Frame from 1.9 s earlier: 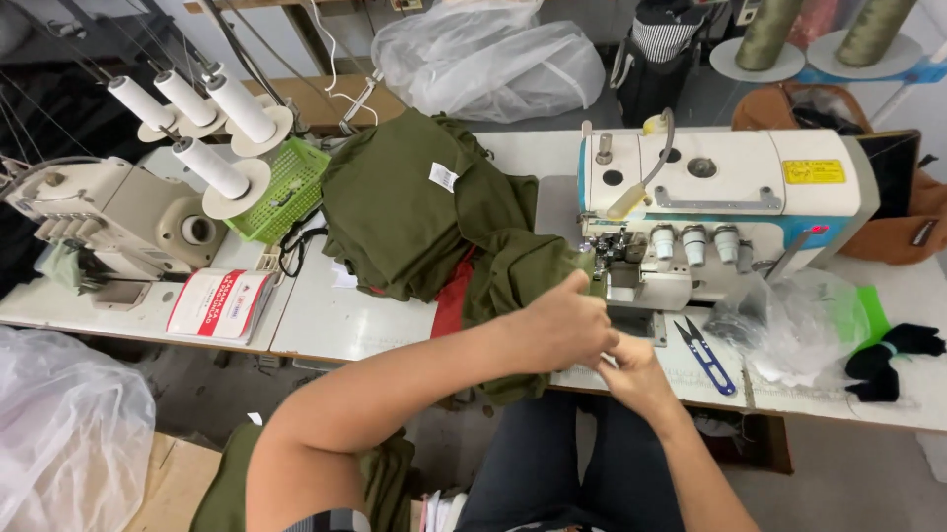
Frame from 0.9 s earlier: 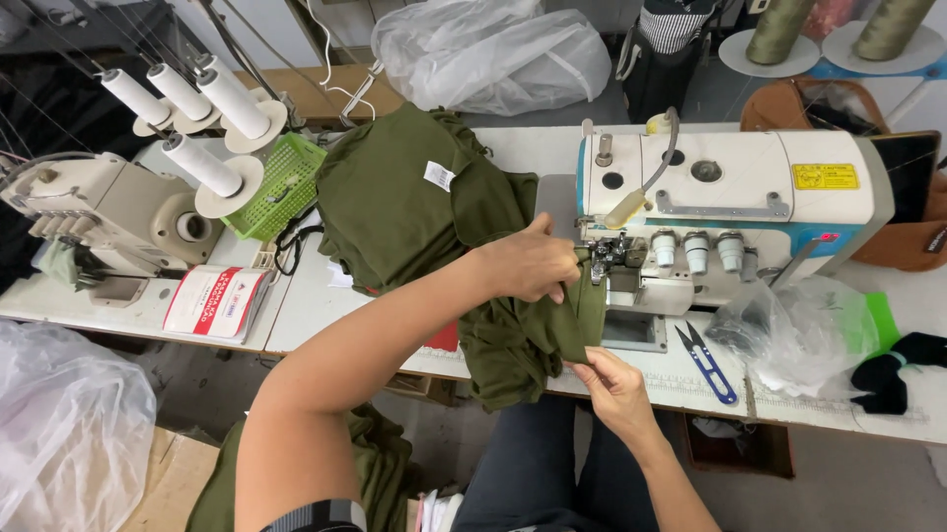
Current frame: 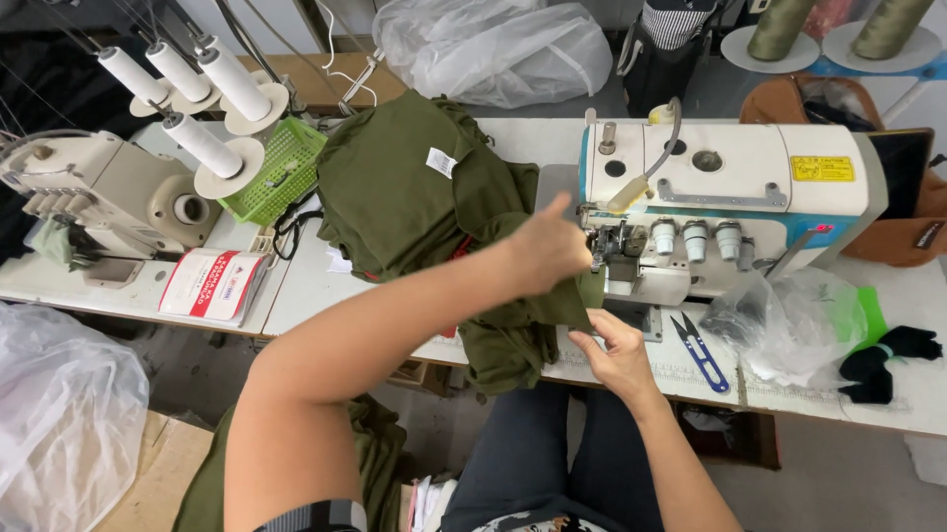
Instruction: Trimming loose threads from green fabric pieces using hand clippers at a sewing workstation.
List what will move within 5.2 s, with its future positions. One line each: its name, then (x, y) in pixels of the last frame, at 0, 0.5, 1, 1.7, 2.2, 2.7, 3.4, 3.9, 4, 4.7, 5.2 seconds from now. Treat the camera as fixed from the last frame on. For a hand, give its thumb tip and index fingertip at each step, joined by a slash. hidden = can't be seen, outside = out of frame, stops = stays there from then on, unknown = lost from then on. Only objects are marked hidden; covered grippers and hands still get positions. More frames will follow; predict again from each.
olive green garment: (506, 303) (503, 309) (498, 256) (498, 269) (500, 270) (505, 272) (499, 249) (494, 251) (493, 252) (480, 283) (438, 321)
blue thread clippers: (701, 355) (701, 355) (701, 355) (701, 355) (701, 355) (701, 355) (688, 350) (589, 258) (586, 258) (621, 317) (655, 375)
left hand: (546, 263)/(560, 267) (545, 295)/(561, 267) (577, 327)/(573, 299) (578, 317)/(574, 321) (594, 303)/(590, 304) (590, 285)/(595, 275) (561, 274)/(582, 257) (558, 277)/(564, 269) (557, 278)/(563, 270) (491, 340)/(454, 303) (398, 334)/(412, 329)
right hand: (568, 328)/(565, 320) (573, 324)/(569, 318) (576, 321)/(572, 319) (585, 312)/(575, 312) (603, 316)/(603, 293) (642, 353)/(631, 338) (695, 366)/(702, 355) (594, 282)/(596, 268) (591, 281)/(594, 269) unknown

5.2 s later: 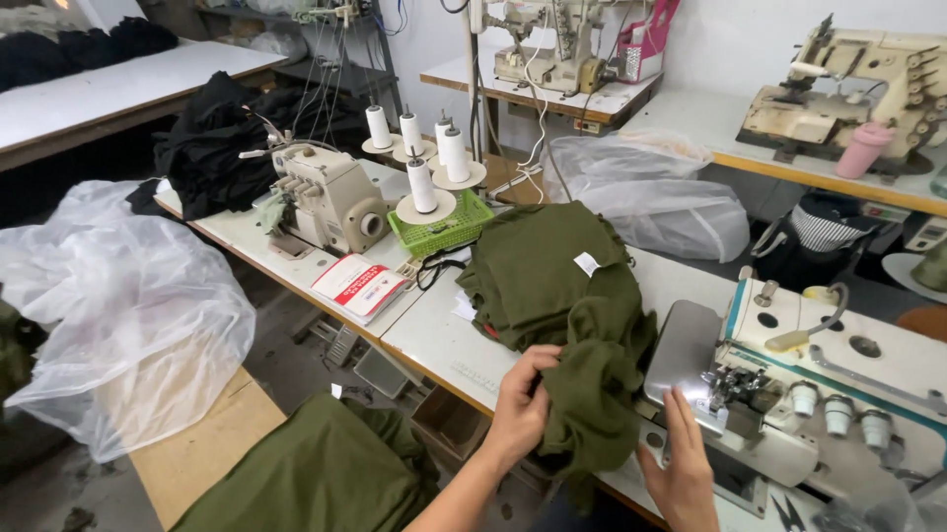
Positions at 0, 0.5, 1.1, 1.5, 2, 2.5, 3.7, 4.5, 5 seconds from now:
olive green garment: (592, 377) (565, 356) (620, 368) (621, 369) (624, 341) (621, 358) (623, 359) (615, 376) (621, 370)
left hand: (554, 374)/(567, 374) (611, 185)/(593, 153) (571, 405)/(557, 388) (586, 426)/(574, 431) (612, 433)/(607, 427) (621, 447)/(618, 448) (619, 441)/(618, 441) (570, 391)/(573, 383) (627, 425)/(634, 416)
right hand: (642, 445)/(665, 396) (630, 456)/(639, 432) (645, 456)/(647, 449) (587, 478)/(601, 457) (627, 431)/(625, 440) (637, 448)/(641, 447) (631, 443)/(630, 439) (652, 449)/(657, 445) outside

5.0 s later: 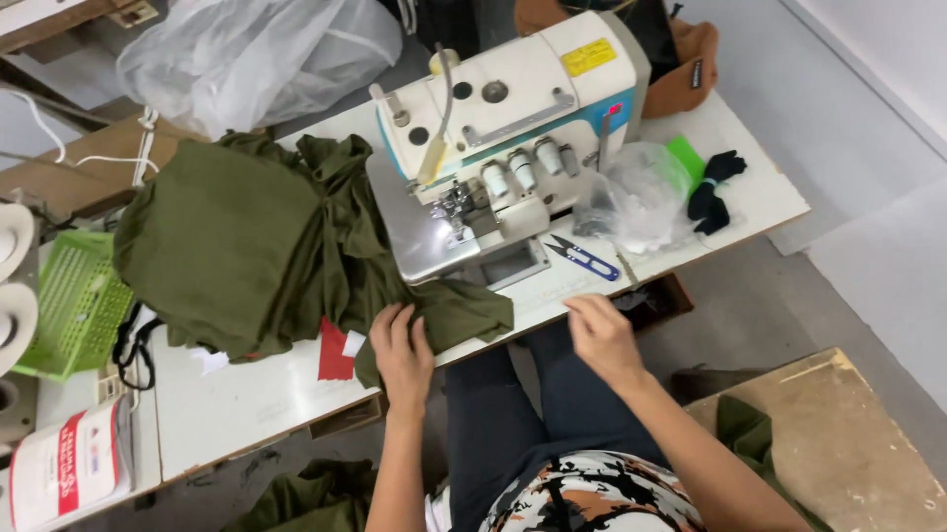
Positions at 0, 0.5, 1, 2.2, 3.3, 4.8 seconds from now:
olive green fabric strip: (747, 440) (763, 469) (701, 379) (380, 490) (443, 449) (461, 417)
left hand: (418, 320)/(414, 309) (533, 383)/(542, 376) (579, 383)/(587, 364) (375, 365)/(399, 366) (474, 441)/(452, 437) (470, 377)/(471, 378)
right hand: (574, 310)/(562, 306) (732, 453)/(748, 454) (679, 362)/(696, 356) (505, 375)/(485, 350) (478, 354)/(476, 369) (484, 360)/(483, 367)

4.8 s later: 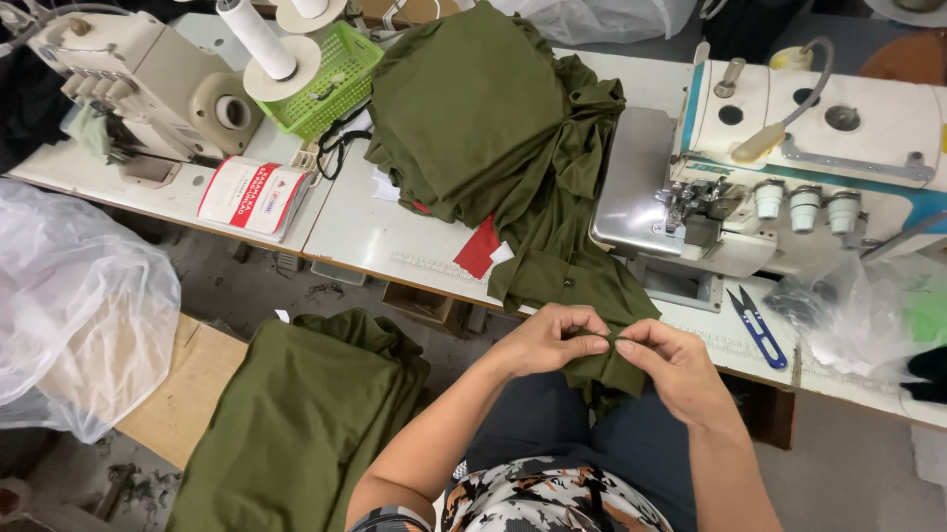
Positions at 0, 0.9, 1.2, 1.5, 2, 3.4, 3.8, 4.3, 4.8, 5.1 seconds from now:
olive green garment: (565, 222) (565, 222) (565, 222) (565, 222) (565, 193) (583, 171) (583, 169) (576, 180) (574, 196) (572, 198)
olive green fabric strip: (610, 369) (591, 361) (587, 363) (583, 370) (581, 338) (641, 302) (641, 300) (635, 314) (627, 340) (614, 342)
left hand: (611, 344)/(609, 346) (572, 350)/(572, 353) (567, 345)/(578, 341) (571, 335)/(574, 332) (562, 282)/(560, 278) (668, 232)/(674, 232) (672, 230)/(675, 232) (663, 247)/(662, 253) (639, 280)/(643, 270) (620, 287)/(627, 284)
right hand: (624, 341)/(618, 345) (613, 354)/(612, 359) (607, 350)/(603, 345) (590, 346)/(584, 341) (574, 284)/(578, 275) (679, 243)/(685, 250) (681, 240)/(686, 249) (676, 254)/(682, 270) (659, 283)/(658, 284) (632, 294)/(636, 292)

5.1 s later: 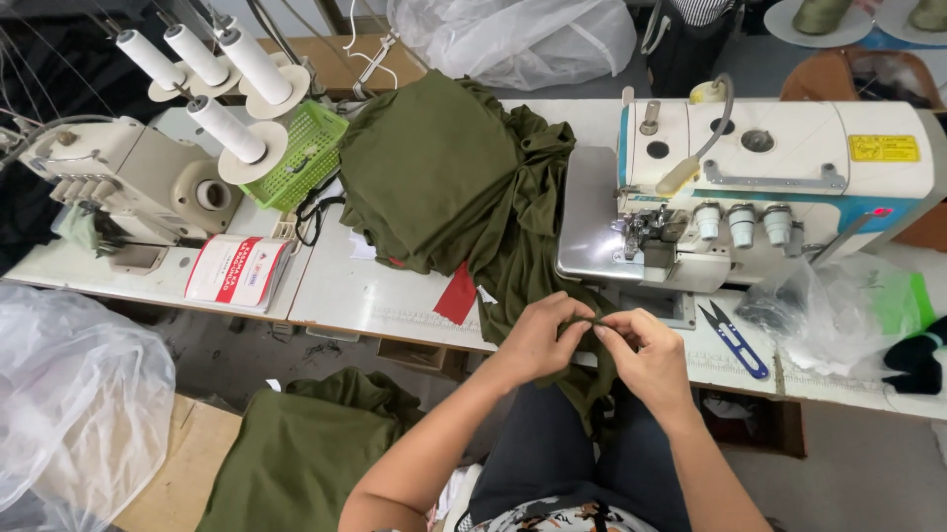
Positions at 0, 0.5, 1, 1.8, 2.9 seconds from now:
olive green garment: (525, 244) (527, 256) (523, 257) (530, 213) (527, 242)
olive green fabric strip: (587, 377) (585, 379) (580, 381) (574, 353) (577, 371)
left hand: (585, 323)/(591, 319) (581, 330)/(588, 326) (571, 330)/(580, 328) (568, 258)/(569, 263) (602, 296)/(601, 287)
right hand: (598, 327)/(602, 325) (595, 338)/(589, 327) (580, 336)/(578, 327) (593, 299)/(593, 292) (604, 304)/(603, 295)

